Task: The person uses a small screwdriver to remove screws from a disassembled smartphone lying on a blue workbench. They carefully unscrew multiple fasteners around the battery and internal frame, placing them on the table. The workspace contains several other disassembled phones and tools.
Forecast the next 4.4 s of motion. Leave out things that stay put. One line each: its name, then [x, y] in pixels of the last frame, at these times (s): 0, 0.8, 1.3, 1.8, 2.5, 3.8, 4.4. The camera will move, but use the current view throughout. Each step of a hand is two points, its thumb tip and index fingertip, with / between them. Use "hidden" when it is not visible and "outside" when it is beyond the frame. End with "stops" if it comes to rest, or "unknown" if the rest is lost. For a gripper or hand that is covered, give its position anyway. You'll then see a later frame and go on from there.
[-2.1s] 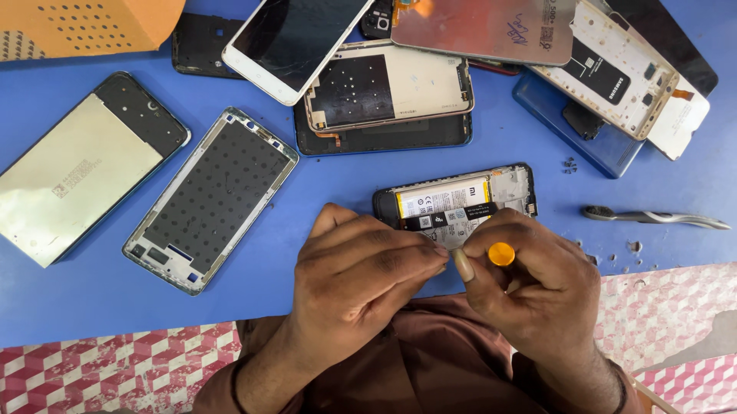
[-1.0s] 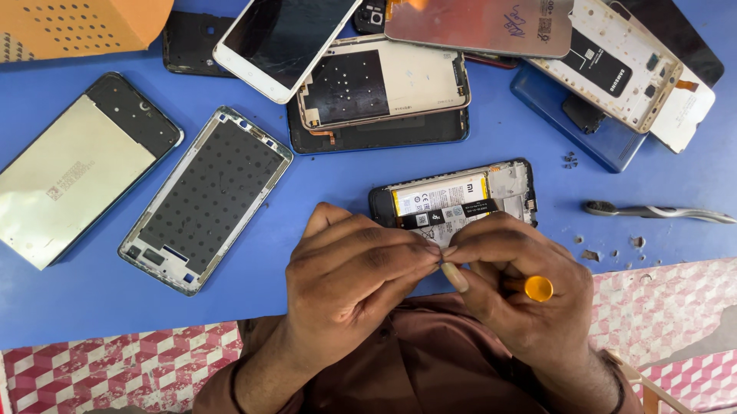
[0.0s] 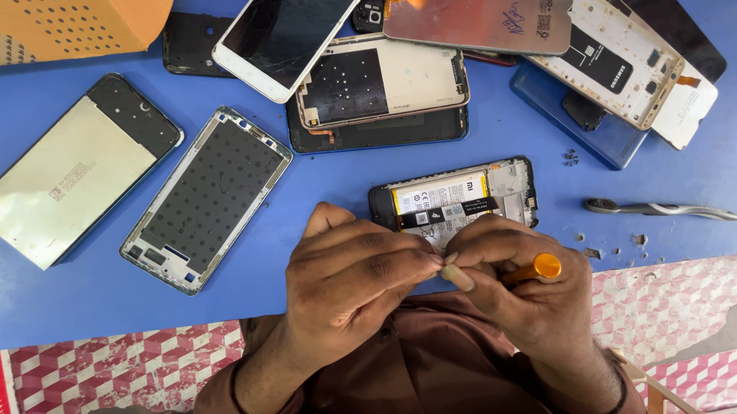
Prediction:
small orange screwdriver: [526, 273] [523, 273] [523, 275] [520, 275] [520, 275] [523, 279] [548, 273]
left hand: [435, 274]/[432, 261] [429, 272]/[430, 263] [428, 275]/[430, 264] [429, 274]/[430, 265] [427, 274]/[427, 265] [430, 278]/[429, 269] [415, 273]/[424, 266]
right hand: [452, 274]/[459, 264] [446, 275]/[461, 262] [447, 278]/[459, 262] [447, 278]/[457, 264] [447, 278]/[457, 264] [442, 285]/[460, 267] [603, 263]/[511, 248]

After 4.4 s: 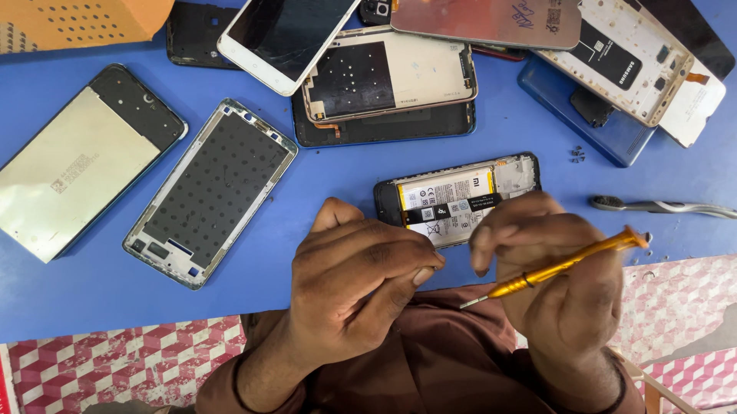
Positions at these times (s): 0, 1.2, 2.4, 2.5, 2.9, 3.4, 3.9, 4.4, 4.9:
small orange screwdriver: [555, 269] [541, 295] [545, 293] [561, 292] [539, 330] [504, 329] [554, 365] [605, 286] [553, 236]
left hand: [421, 268]/[430, 261] [426, 272]/[438, 272] [422, 274]/[435, 270] [423, 275]/[436, 274] [423, 277]/[437, 272] [423, 276]/[428, 271] [426, 280]/[426, 276] [424, 272]/[426, 263] [429, 256]/[425, 241]
right hand: [611, 259]/[518, 244] [455, 287]/[460, 262] [483, 277]/[475, 257] [493, 275]/[488, 257] [443, 294]/[464, 266] [417, 329]/[440, 292] [490, 338]/[488, 289] [607, 322]/[597, 285] [539, 249]/[627, 184]

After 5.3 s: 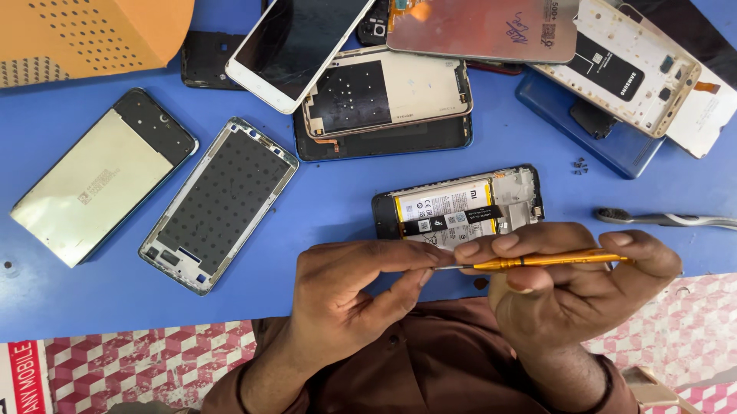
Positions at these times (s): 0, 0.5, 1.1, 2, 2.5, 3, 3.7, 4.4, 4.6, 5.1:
small orange screwdriver: [541, 260] [538, 257] [536, 263] [534, 261] [531, 253] [535, 243] [528, 243] [509, 239] stops
left hand: [425, 272]/[428, 254] [425, 268]/[428, 250] [427, 268]/[427, 251] [419, 258]/[421, 244] [421, 257]/[425, 243] [434, 263]/[430, 242] [372, 266]/[350, 253] [378, 255]/[355, 260] [359, 249]/[343, 252] [362, 247]/[345, 239]
right hand: [530, 274]/[597, 235] [527, 267]/[599, 235] [525, 272]/[602, 238] [516, 256]/[594, 239] [515, 251]/[589, 230] [522, 245]/[601, 217] [509, 242]/[601, 199] [479, 236]/[581, 197] [480, 232]/[589, 200] [470, 236]/[581, 200]

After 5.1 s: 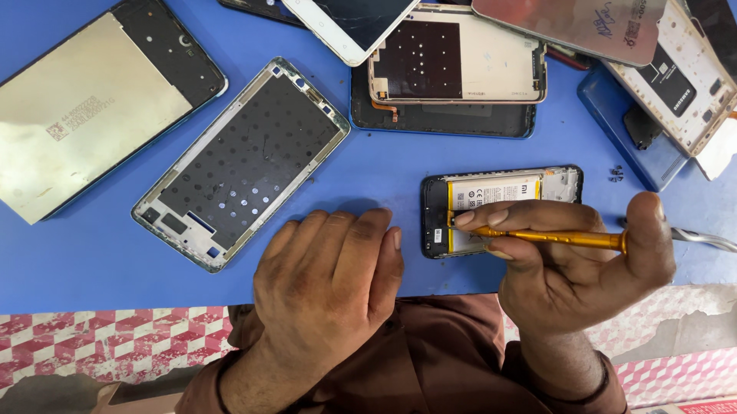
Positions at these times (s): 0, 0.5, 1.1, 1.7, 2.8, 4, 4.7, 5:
small orange screwdriver: [545, 237] [536, 241] [533, 242] [530, 247] [526, 251] [529, 251] [523, 262] [547, 257]
left hand: [395, 230]/[378, 220] [399, 231]/[379, 219] [400, 233]/[381, 217] [401, 229]/[381, 213] [405, 232]/[383, 213] [408, 231]/[385, 211] [415, 232]/[389, 212] [414, 230]/[395, 217]
right hand: [501, 229]/[646, 207] [494, 231]/[639, 216] [493, 235]/[634, 225] [492, 243]/[656, 229] [494, 245]/[637, 241] [503, 240]/[634, 236] [507, 262]/[581, 247] [519, 257]/[657, 254]

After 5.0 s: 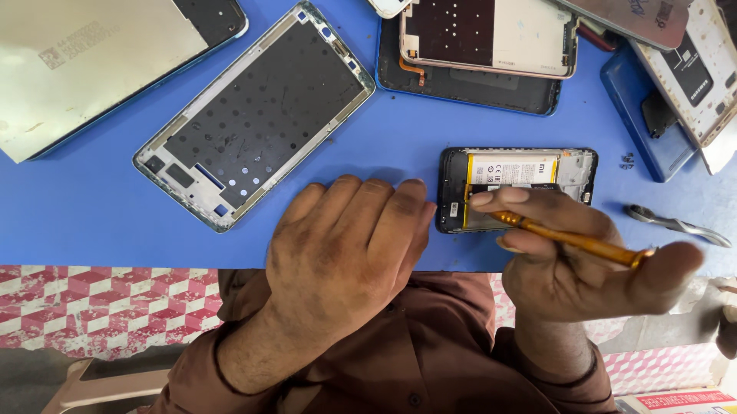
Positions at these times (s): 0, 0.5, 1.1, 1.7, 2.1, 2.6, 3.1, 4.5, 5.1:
small orange screwdriver: [561, 236] [583, 227] [581, 218] [594, 213] [595, 215] [592, 220] [587, 223] [581, 229] [558, 231]
left hand: [427, 202]/[410, 188] [449, 221]/[449, 191] [458, 228]/[455, 197] [466, 230]/[457, 214] [466, 223]/[455, 219] [457, 223]/[452, 222] [456, 225]/[447, 220] [445, 227]/[448, 175] [435, 253]/[454, 149]
right hand: [529, 236]/[676, 233] [548, 224]/[711, 224] [567, 226]/[692, 204] [586, 240]/[555, 227] [593, 224]/[570, 205] [574, 242]/[620, 206] [567, 240]/[562, 206] [560, 235]/[676, 198] [525, 225]/[698, 224]

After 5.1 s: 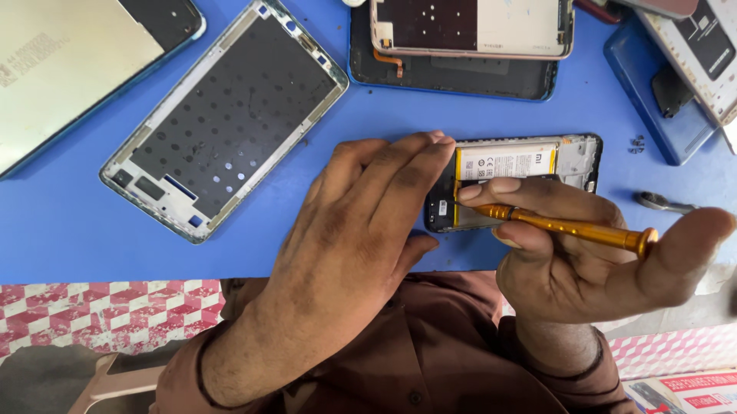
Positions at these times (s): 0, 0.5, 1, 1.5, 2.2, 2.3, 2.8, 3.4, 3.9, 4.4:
small orange screwdriver: [557, 225] [558, 220] [548, 218] [548, 218] [543, 222] [544, 222] [535, 220] [516, 196] [507, 210] [493, 190]
left hand: [429, 250]/[442, 142] [433, 249]/[443, 143] [435, 245]/[442, 146] [436, 247]/[442, 147] [434, 244]/[443, 144] [437, 246]/[445, 144] [436, 239]/[443, 144] [436, 242]/[439, 140] [438, 237]/[408, 88] [437, 231]/[393, 79]
right hand: [524, 218]/[712, 217] [523, 212]/[705, 212] [514, 212]/[681, 202] [515, 209]/[680, 205] [513, 218]/[673, 198] [519, 217]/[676, 198] [515, 207]/[651, 202] [487, 203]/[519, 159] [469, 197]/[501, 146] [462, 203]/[526, 160]

